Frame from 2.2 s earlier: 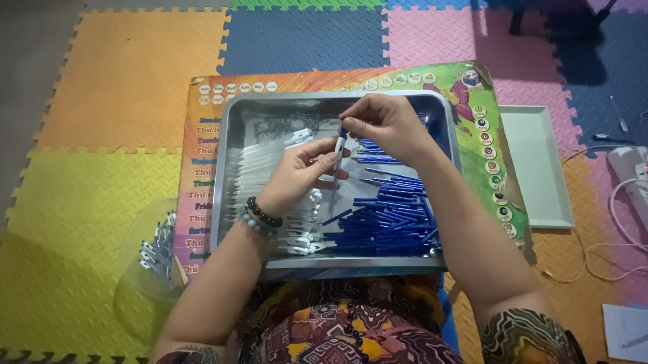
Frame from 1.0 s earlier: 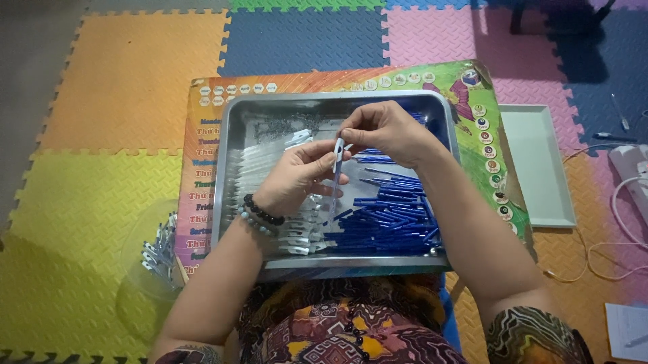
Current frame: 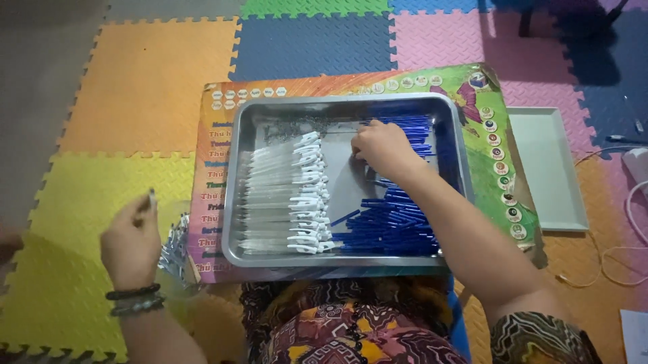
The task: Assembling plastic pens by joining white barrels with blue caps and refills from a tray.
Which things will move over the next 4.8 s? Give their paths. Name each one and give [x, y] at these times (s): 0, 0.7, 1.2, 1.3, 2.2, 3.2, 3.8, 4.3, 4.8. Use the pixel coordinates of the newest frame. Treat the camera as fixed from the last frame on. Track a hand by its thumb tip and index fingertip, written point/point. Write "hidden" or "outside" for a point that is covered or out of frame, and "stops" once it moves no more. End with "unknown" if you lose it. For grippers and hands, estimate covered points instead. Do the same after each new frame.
clear pen barrel with white clip: hidden hidden [338, 151] [344, 148] [343, 152] [342, 160] [348, 167] [336, 151] [327, 147]
pile of blue plastic tubes: [387, 224] [387, 224] [387, 224] [387, 224] [387, 224] [387, 224] [387, 224] [390, 222] [377, 183]
thin blue ink refill: hidden hidden hidden hidden hidden [365, 120] [348, 166] [336, 149] [327, 145]
left hand: [154, 208]/[148, 198] [286, 189]/[304, 180] [333, 161]/[339, 142] [340, 160]/[343, 139] [341, 159]/[341, 134] [340, 162]/[340, 131] [343, 170]/[347, 137] [333, 152]/[330, 112] [326, 146]/[320, 107]
right hand: [361, 157]/[360, 153] [362, 146]/[362, 142] [358, 123]/[362, 109] [362, 117]/[367, 108] [377, 136]/[373, 131] [376, 111]/[370, 107] [363, 140]/[343, 135] [426, 246]/[411, 217] [387, 228]/[378, 225]

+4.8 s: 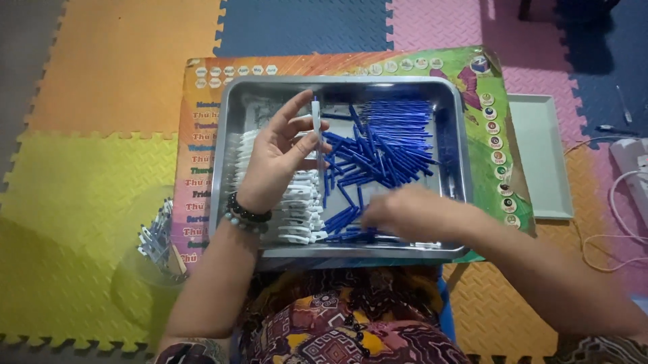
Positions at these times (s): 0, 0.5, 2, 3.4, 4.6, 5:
clear pen barrel with white clip: [317, 133] [314, 134] [322, 147] [338, 156] [306, 138] [116, 181]
left hand: [317, 133]/[309, 90] [314, 132]/[305, 89] [316, 139]/[315, 100] [335, 154]/[342, 129] [304, 146]/[308, 115] [123, 197]/[114, 175]
right hand: [378, 219]/[369, 215] [438, 216]/[416, 184] [363, 165]/[352, 145] [351, 102]/[354, 92] [363, 104]/[361, 99] [371, 114]/[369, 113]

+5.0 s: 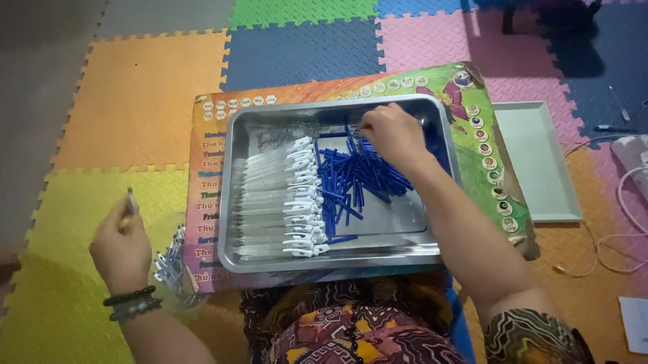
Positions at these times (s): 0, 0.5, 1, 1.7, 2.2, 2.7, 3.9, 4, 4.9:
clear pen barrel with white clip: hidden hidden hidden [334, 159] [335, 152] [339, 161] [341, 211] [341, 213] [344, 218]
thin blue ink refill: hidden hidden hidden hidden hidden hidden [414, 179] [415, 179] [384, 188]
left hand: [139, 220]/[131, 200] [159, 205]/[148, 187] [282, 174]/[291, 161] [337, 153]/[335, 131] [337, 160]/[335, 136] [342, 171]/[340, 145] [343, 220]/[346, 210] [343, 221]/[345, 210] [345, 230]/[347, 209]
right hand: [366, 130]/[365, 130] [341, 136]/[336, 127] [347, 129]/[346, 120] [346, 110]/[349, 103] [341, 121]/[344, 114] [349, 142]/[345, 135] [422, 186]/[424, 179] [421, 187]/[423, 181] [412, 166]/[408, 162]

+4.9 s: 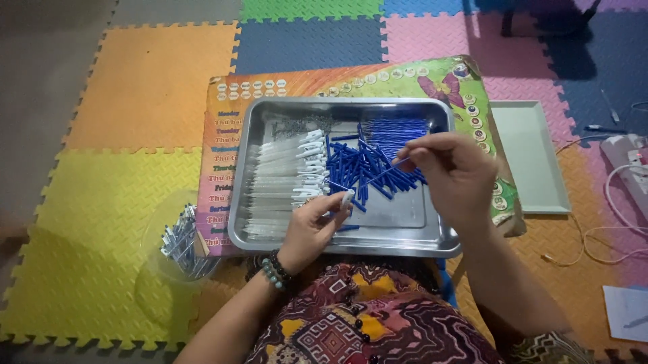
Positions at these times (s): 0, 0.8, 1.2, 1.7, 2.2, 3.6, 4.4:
clear pen barrel with white clip: [346, 202] [345, 201] [334, 192] [340, 198] [352, 206] [356, 210] [366, 180]
blue plastic tube: hidden hidden hidden [362, 176] [359, 189] [362, 189] [376, 152]
thin blue ink refill: [388, 169] [356, 179] hidden hidden hidden hidden hidden
left hand: [347, 213]/[349, 194] [347, 210]/[348, 190] [340, 205]/[334, 179] [347, 208]/[337, 174] [354, 218]/[355, 193] [356, 222]/[358, 198] [367, 196]/[370, 167]
right hand: [414, 148]/[411, 145] [365, 166]/[352, 152] [362, 210]/[368, 202] [374, 185]/[371, 174] [369, 191]/[361, 178] [367, 201]/[361, 174] [375, 166]/[381, 127]

